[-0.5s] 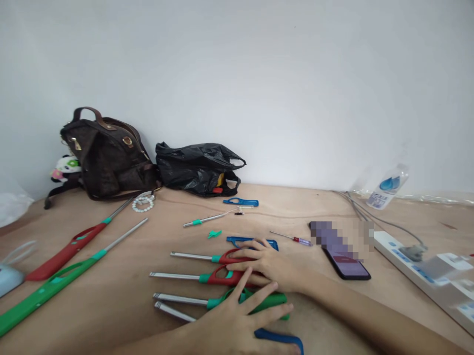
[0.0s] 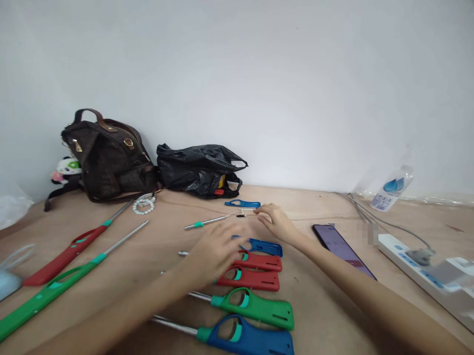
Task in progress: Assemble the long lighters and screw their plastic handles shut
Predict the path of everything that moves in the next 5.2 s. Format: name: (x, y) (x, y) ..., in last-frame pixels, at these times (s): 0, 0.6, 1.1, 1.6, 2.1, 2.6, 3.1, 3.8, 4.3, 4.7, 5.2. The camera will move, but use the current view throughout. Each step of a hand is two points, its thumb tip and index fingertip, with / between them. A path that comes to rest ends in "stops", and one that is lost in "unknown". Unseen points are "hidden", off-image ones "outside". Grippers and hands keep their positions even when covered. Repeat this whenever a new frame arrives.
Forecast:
metal lighter tube with igniter: (207, 222) (212, 213) (232, 228) (231, 233) (232, 234) (231, 235) (234, 239) (235, 242) (236, 241) (239, 241) (242, 242)
left hand: (234, 252)/(249, 241) (219, 212)/(223, 214) (233, 229)/(236, 233) (230, 231)/(232, 235) (231, 231)/(233, 237) (229, 232)/(231, 237) (231, 237)/(236, 240) (234, 238)/(237, 244) (231, 239)/(234, 244) (228, 241)/(240, 242) (232, 243)/(237, 245)
right hand: (259, 216)/(253, 216) (252, 202)/(248, 203) (274, 230)/(274, 231) (270, 239)/(268, 243) (271, 239)/(271, 240) (268, 245)/(266, 246) (271, 247)/(272, 251) (273, 246)/(270, 250) (273, 246)/(270, 250) (273, 246)/(269, 250) (276, 247)/(270, 245)

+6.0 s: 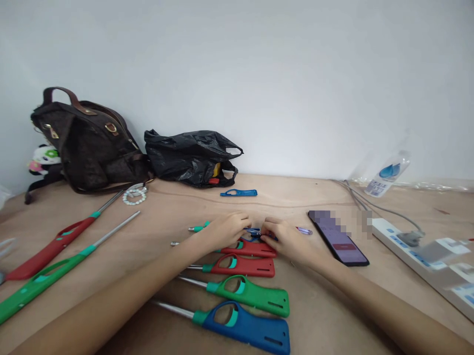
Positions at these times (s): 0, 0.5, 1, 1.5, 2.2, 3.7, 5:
metal lighter tube with igniter: (205, 229) (205, 229) (205, 230) (205, 229) (206, 229) (236, 232) (237, 232)
left hand: (241, 229)/(247, 231) (242, 229)/(248, 232) (242, 229)/(246, 232) (241, 229)/(245, 232) (244, 232)/(249, 234) (228, 228)/(234, 231) (227, 227)/(235, 231)

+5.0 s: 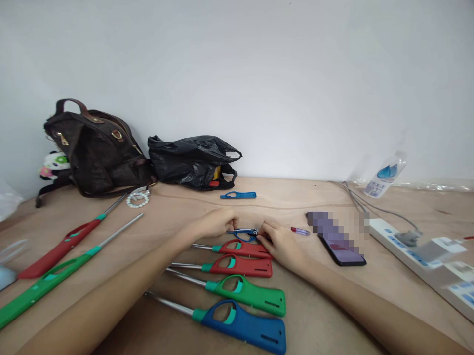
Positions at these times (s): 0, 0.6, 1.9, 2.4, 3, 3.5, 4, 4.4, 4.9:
metal lighter tube with igniter: (233, 231) (204, 230) stops
small teal trigger: (209, 225) (209, 225) (215, 214) (240, 223) (245, 230) stops
left hand: (226, 228)/(235, 232) (231, 223)/(235, 220) (218, 211)/(219, 212) (243, 228)/(245, 223) (247, 234)/(249, 231) (249, 233)/(248, 231) (241, 229)/(243, 231) stops

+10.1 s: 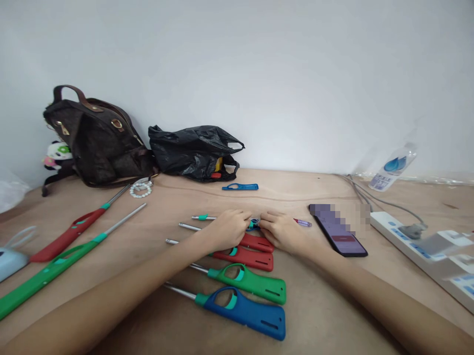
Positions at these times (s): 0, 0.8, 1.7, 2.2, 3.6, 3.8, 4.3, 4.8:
blue lighter handle cover shell: (241, 186) (241, 186) (241, 186) (239, 188) (252, 220) stops
metal lighter tube with igniter: (211, 218) (200, 218) (193, 222) stops
left hand: (244, 229)/(248, 230) (235, 218)/(237, 220) (231, 222)/(231, 226) (230, 223)/(231, 226) (228, 223)/(237, 214) (228, 223)/(236, 219) (230, 222)/(234, 222) (231, 222)/(234, 223)
right hand: (263, 230)/(259, 235) (260, 227)/(252, 225) (256, 220)/(253, 224) (249, 191)/(245, 188) (257, 224)/(251, 217) stops

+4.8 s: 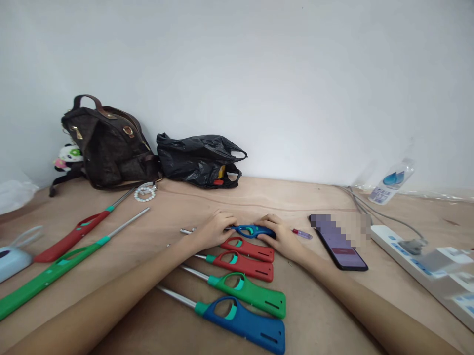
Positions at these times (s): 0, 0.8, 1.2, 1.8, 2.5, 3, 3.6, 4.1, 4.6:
blue lighter handle base shell: (255, 235) (256, 234) (255, 234) (256, 234) (252, 225) (253, 227) (258, 229) (258, 228) (264, 227)
blue lighter handle cover shell: (254, 230) (255, 229) (256, 229) (256, 230) (252, 221) (253, 223) (258, 224) (259, 223) (265, 221)
metal lighter tube with igniter: (195, 229) (195, 229) (196, 228) (198, 229) (205, 210) (204, 215) (203, 214) (202, 216) (229, 202)
left hand: (233, 230)/(236, 231) (231, 229)/(237, 231) (235, 228)/(235, 231) (234, 229)/(237, 230) (238, 221)/(243, 218) (239, 223)/(236, 222) (240, 223)/(236, 224) (241, 225)/(236, 224) (244, 225)/(247, 226)
right hand: (258, 233)/(252, 226) (259, 234)/(253, 226) (260, 234)/(254, 229) (259, 231)/(256, 229) (264, 230)/(260, 226) (261, 233)/(258, 228) (262, 233)/(259, 227) (265, 233)/(261, 228) (260, 228)/(263, 232)

